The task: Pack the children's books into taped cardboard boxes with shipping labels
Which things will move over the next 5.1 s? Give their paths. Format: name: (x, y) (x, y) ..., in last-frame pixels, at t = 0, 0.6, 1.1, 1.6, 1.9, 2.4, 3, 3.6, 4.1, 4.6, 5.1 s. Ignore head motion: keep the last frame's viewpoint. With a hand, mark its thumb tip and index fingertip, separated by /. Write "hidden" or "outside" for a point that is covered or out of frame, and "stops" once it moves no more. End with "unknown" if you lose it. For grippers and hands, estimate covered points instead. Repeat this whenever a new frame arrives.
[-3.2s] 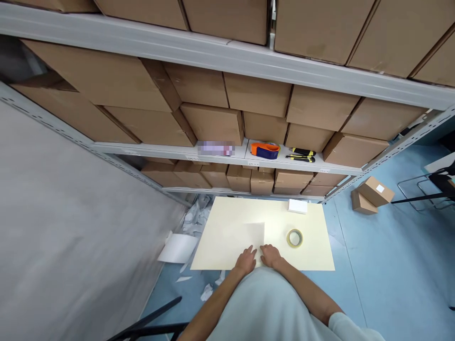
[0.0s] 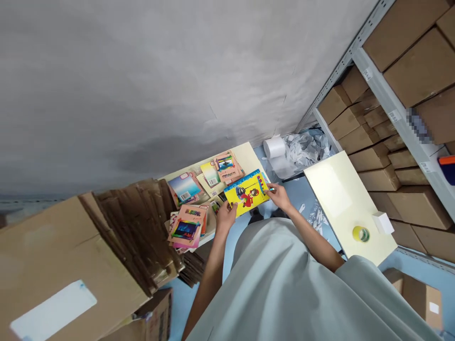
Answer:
yellow children's book: (247, 192) (342, 201) (409, 210) (424, 216) (425, 208) (436, 206) (424, 206) (419, 197) (416, 201) (421, 199) (430, 196)
left hand: (238, 202)/(236, 202) (330, 190)/(320, 184) (406, 207)/(385, 200) (429, 211)/(406, 206) (430, 207)/(409, 201) (421, 215)/(413, 208) (419, 198)/(397, 196) (416, 201)/(400, 194) (408, 193)/(395, 184) (419, 196)/(400, 192) (418, 205)/(410, 197)
right hand: (263, 189)/(264, 186) (372, 207)/(361, 201) (414, 226)/(396, 219) (434, 234)/(416, 227) (435, 226)/(418, 221) (418, 206)/(417, 205) (439, 216)/(415, 208) (420, 206)/(414, 202) (432, 211)/(413, 206) (430, 212)/(410, 204) (426, 202)/(416, 198)

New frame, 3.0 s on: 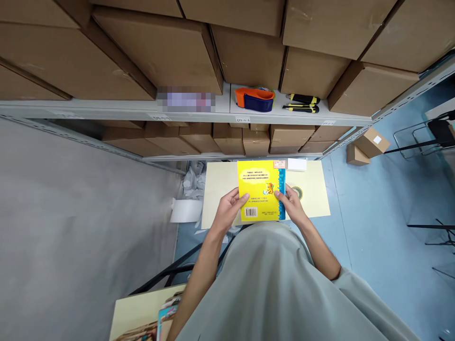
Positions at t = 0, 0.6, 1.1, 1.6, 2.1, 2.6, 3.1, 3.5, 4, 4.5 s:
yellow children's book: (262, 190) (255, 181) (257, 187) (253, 189) (254, 177) (261, 190) (250, 184) (245, 188) (223, 176) (220, 177)
left hand: (249, 194)/(252, 188) (255, 191)/(251, 184) (245, 190)/(240, 178) (246, 194)/(246, 187) (257, 198)/(253, 185) (245, 197)/(246, 183) (249, 194)/(246, 184) (245, 200)/(245, 192) (214, 184)/(211, 182) (207, 184)/(208, 181)
right hand: (275, 191)/(268, 186) (263, 191)/(265, 176) (270, 188)/(266, 185) (270, 190)/(264, 183) (254, 195)/(258, 178) (272, 192)/(267, 187) (262, 191)/(268, 176) (250, 186)/(252, 187) (227, 177)/(233, 176) (231, 180)/(231, 178)

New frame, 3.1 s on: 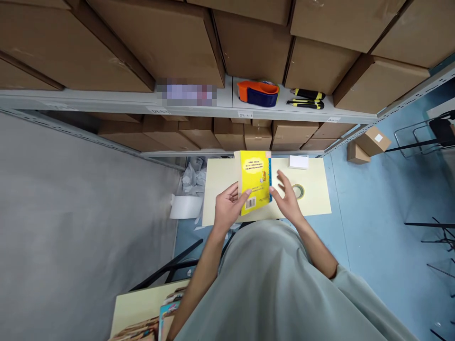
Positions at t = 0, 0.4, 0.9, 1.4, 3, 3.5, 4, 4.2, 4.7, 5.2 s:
yellow children's book: (254, 181) (248, 185) (224, 173) stops
translucent white foam wrap sheet: (210, 204) (210, 204) (210, 204) (210, 204) (249, 198) (259, 199) stops
roll of clear tape: (299, 190) (299, 190) (299, 190) (299, 190) (299, 190) (299, 190) (304, 189) (317, 179) (315, 161) (316, 161)
left hand: (254, 191)/(250, 181) (248, 197)/(248, 189) (215, 180)/(212, 179) (208, 181)/(208, 178) (244, 212)/(245, 213) (270, 202)/(271, 203) (271, 198)/(271, 200) (272, 197)/(273, 200) stops
right hand: (267, 188)/(272, 173) (254, 184)/(255, 184) (228, 173)/(234, 173) (232, 177)/(232, 175) (273, 192)/(274, 199) (305, 192)/(300, 191) (309, 198)/(304, 196) (320, 187)/(315, 185) (317, 168)/(313, 166) (298, 192)/(297, 194)

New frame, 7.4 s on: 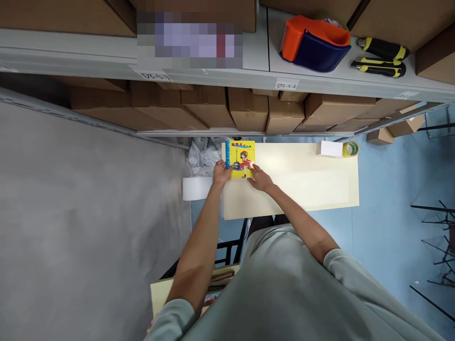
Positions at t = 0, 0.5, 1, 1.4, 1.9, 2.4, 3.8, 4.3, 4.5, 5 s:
yellow children's book: (240, 159) (260, 151) (305, 174) (331, 181) (327, 182) (325, 181) (321, 179) (305, 185) (304, 184) (312, 186)
translucent white foam wrap sheet: (288, 191) (288, 191) (288, 191) (288, 191) (288, 191) (288, 191) (277, 194) (266, 192) (265, 191) (270, 190)
right hand: (247, 178)/(248, 170) (267, 160)/(269, 153) (323, 183)/(316, 178) (344, 185)/(338, 182) (338, 186)/(335, 185) (338, 185)/(334, 182) (318, 194)/(317, 188) (316, 184)/(317, 182) (314, 182)/(316, 182) (322, 186)/(324, 185)

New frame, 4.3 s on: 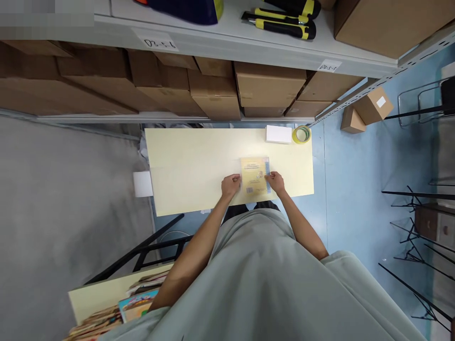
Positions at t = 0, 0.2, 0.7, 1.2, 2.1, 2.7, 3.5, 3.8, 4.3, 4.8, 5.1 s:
yellow children's book: (255, 178) (255, 177) (261, 179) (237, 182) (232, 185) (260, 177) (269, 177) (255, 180) (255, 181) (284, 178) (285, 177)
translucent white foam wrap sheet: (212, 187) (212, 186) (214, 185) (201, 189) (200, 189) (214, 184) (216, 188) (211, 188) (213, 187) (229, 184) (228, 184)
left hand: (240, 179)/(241, 176) (240, 179)/(241, 177) (249, 179)/(247, 176) (239, 190)/(242, 189) (217, 189)/(220, 185) (247, 183)/(245, 178) (261, 179)/(262, 177) (245, 183)/(246, 179) (244, 184)/(243, 180) (272, 183)/(270, 179) (280, 186)/(278, 180)
right hand: (267, 176)/(270, 174) (264, 175)/(268, 174) (267, 178)/(271, 177) (235, 185)/(237, 181) (238, 185)/(244, 187) (267, 180)/(270, 179) (266, 187)/(269, 179) (259, 184)/(263, 177) (262, 180)/(266, 179) (292, 179)/(291, 177) (291, 181)/(292, 179)

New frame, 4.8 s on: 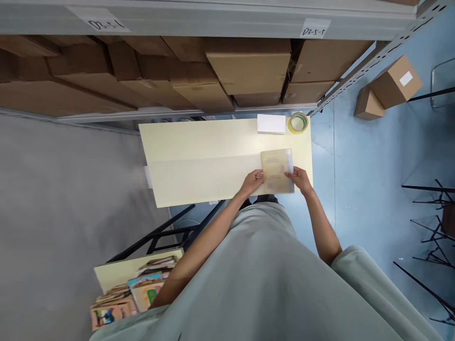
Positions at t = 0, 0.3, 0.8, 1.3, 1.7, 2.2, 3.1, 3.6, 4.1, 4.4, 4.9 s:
yellow children's book: (277, 171) (280, 171) (253, 174) (252, 174) (258, 175) (266, 171) stops
translucent white foam wrap sheet: (220, 178) (220, 178) (206, 181) (208, 181) (212, 180) (211, 179) (192, 188) (209, 181) stops
black and yellow utility knife: outside outside outside outside outside outside outside (264, 137) (251, 167) (247, 165) (246, 164)
left hand: (265, 177)/(264, 172) (274, 180)/(274, 174) (242, 177)/(244, 171) (239, 176)/(240, 171) (246, 177)/(246, 170) (253, 177)/(253, 170) (219, 176)/(222, 171) (233, 169)/(234, 164) (239, 158)/(239, 158) stops
right hand: (285, 173)/(285, 171) (284, 175)/(286, 173) (248, 181)/(251, 173) (260, 174)/(265, 174) (265, 175)/(269, 177) (275, 161)/(277, 157) outside (263, 146)/(265, 135) (249, 172)/(252, 164) (247, 170)/(249, 163) (249, 169)/(246, 164)

